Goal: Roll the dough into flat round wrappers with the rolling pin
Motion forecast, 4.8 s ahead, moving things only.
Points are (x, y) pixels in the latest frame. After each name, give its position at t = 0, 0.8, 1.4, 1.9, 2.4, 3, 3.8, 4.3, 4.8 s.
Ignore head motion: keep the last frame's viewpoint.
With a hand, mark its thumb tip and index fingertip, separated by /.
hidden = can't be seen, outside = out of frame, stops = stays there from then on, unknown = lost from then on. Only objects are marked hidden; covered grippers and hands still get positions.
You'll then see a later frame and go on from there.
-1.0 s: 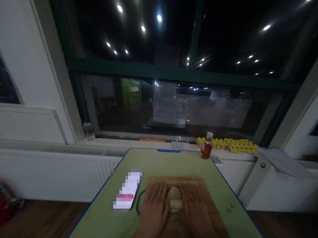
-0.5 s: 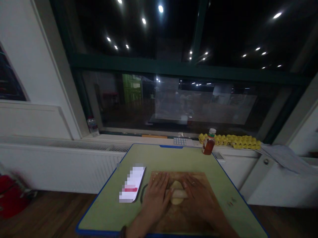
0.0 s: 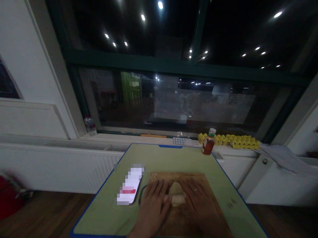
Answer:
wooden rolling pin: (177, 199) (177, 201) (173, 189) (175, 182) (176, 187) (176, 190) (175, 191) (175, 189) (177, 195)
left hand: (169, 198)/(169, 184) (169, 202)/(168, 196) (167, 189)/(165, 184) (169, 175)/(169, 174) (176, 200)/(173, 181) (169, 179)/(168, 174) (171, 178)/(169, 169) (169, 179)/(169, 170) (171, 185)/(171, 174)
right hand: (186, 197)/(180, 184) (181, 202)/(182, 196) (186, 188)/(180, 184) (179, 179)/(176, 174) (186, 177)/(180, 170) (181, 181)/(176, 169) (181, 181)/(176, 174) (181, 178)/(177, 168) (184, 187)/(178, 177)

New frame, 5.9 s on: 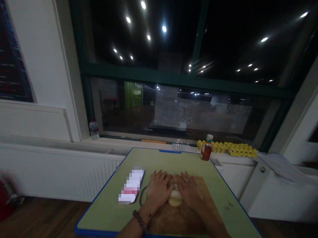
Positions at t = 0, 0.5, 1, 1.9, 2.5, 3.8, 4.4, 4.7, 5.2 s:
wooden rolling pin: (175, 194) (177, 196) (176, 190) (176, 196) (175, 198) (174, 186) (177, 189) (176, 190) (195, 167)
left hand: (171, 183)/(171, 177) (173, 187)/(172, 179) (171, 180)/(170, 173) (169, 187)/(171, 181) (169, 189)/(171, 182) (171, 172)/(170, 166) (171, 184)/(171, 175) (163, 186)/(167, 179) (172, 193)/(171, 183)
right hand: (181, 186)/(176, 178) (180, 187)/(176, 178) (180, 180)/(176, 174) (181, 188)/(177, 181) (180, 189)/(176, 182) (176, 169)/(177, 163) (180, 193)/(177, 183) (181, 192)/(180, 186) (202, 177)/(199, 178)

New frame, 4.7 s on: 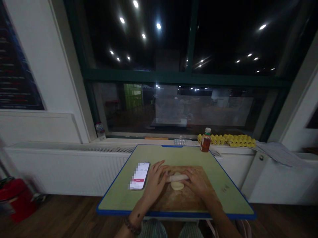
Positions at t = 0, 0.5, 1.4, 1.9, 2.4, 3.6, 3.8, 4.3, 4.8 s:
wooden rolling pin: (178, 178) (194, 157) (192, 160) (193, 160) (192, 159) (191, 159) (191, 159) (187, 163) (180, 182)
flattened piece of dough: (177, 183) (177, 181) (178, 180) (177, 181) hidden (164, 170) (171, 178) (179, 185) (179, 185)
left hand: (166, 174)/(170, 168) (175, 180)/(174, 172) (178, 182)/(177, 174) (178, 174)/(176, 179) unknown
right hand: (183, 180)/(182, 175) (201, 166)/(198, 167) (199, 166)/(196, 166) (198, 166)/(196, 166) (199, 166)/(196, 166) (198, 166)/(196, 166) (198, 166)/(196, 166) (194, 168)/(192, 169) (190, 181)/(188, 179)

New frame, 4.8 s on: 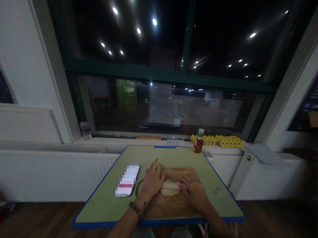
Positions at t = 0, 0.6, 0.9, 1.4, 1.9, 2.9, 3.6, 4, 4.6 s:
wooden rolling pin: (172, 186) (174, 187) (172, 182) (174, 188) (175, 188) (184, 165) (187, 166) (187, 166) (177, 173)
left hand: (164, 171)/(163, 167) (166, 176)/(164, 166) (166, 170)/(164, 162) (167, 177)/(167, 167) (169, 179)/(168, 168) (166, 189)/(164, 181) (170, 183)/(170, 179) (172, 184)/(172, 173) (161, 175)/(160, 167)
right hand: (182, 184)/(180, 181) (184, 183)/(180, 174) (183, 176)/(178, 170) unknown

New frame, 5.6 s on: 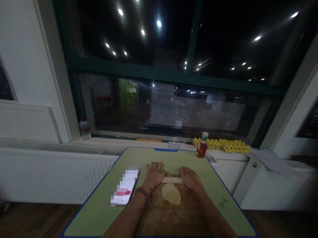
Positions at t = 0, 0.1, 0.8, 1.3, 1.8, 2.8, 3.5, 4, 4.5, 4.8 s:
wooden rolling pin: (174, 180) (174, 179) (174, 180) (173, 182) (175, 183) (175, 183) (175, 185) (176, 185) (174, 181) (176, 187)
left hand: (164, 171)/(163, 165) (164, 171)/(163, 165) (163, 173)/(164, 168) (165, 174)/(165, 168) (165, 174)/(165, 169) (167, 174)/(167, 165) (168, 177)/(169, 167) (169, 178)/(170, 168) (169, 175)/(169, 166) (170, 183)/(172, 171)
right hand: (183, 174)/(179, 170) (183, 175)/(179, 171) (183, 179)/(178, 174) (180, 180)/(176, 177) (183, 175)/(180, 168) (182, 178)/(179, 170) (182, 180)/(180, 172) unknown

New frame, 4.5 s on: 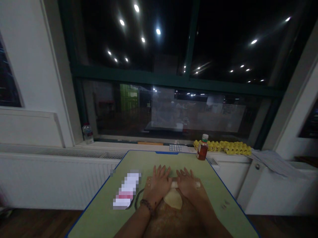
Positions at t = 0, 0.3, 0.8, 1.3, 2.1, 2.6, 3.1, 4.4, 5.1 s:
wooden rolling pin: (175, 184) (177, 190) (186, 179) (190, 178) (197, 176) (196, 176) (183, 181) (179, 193) (180, 196)
left hand: (170, 177)/(170, 169) (171, 186)/(173, 173) (162, 198)/(163, 188) (172, 200)/(170, 185) (172, 185)/(175, 185) unknown
right hand: (179, 181)/(177, 173) (183, 191)/(178, 182) (192, 186)/(190, 185) unknown

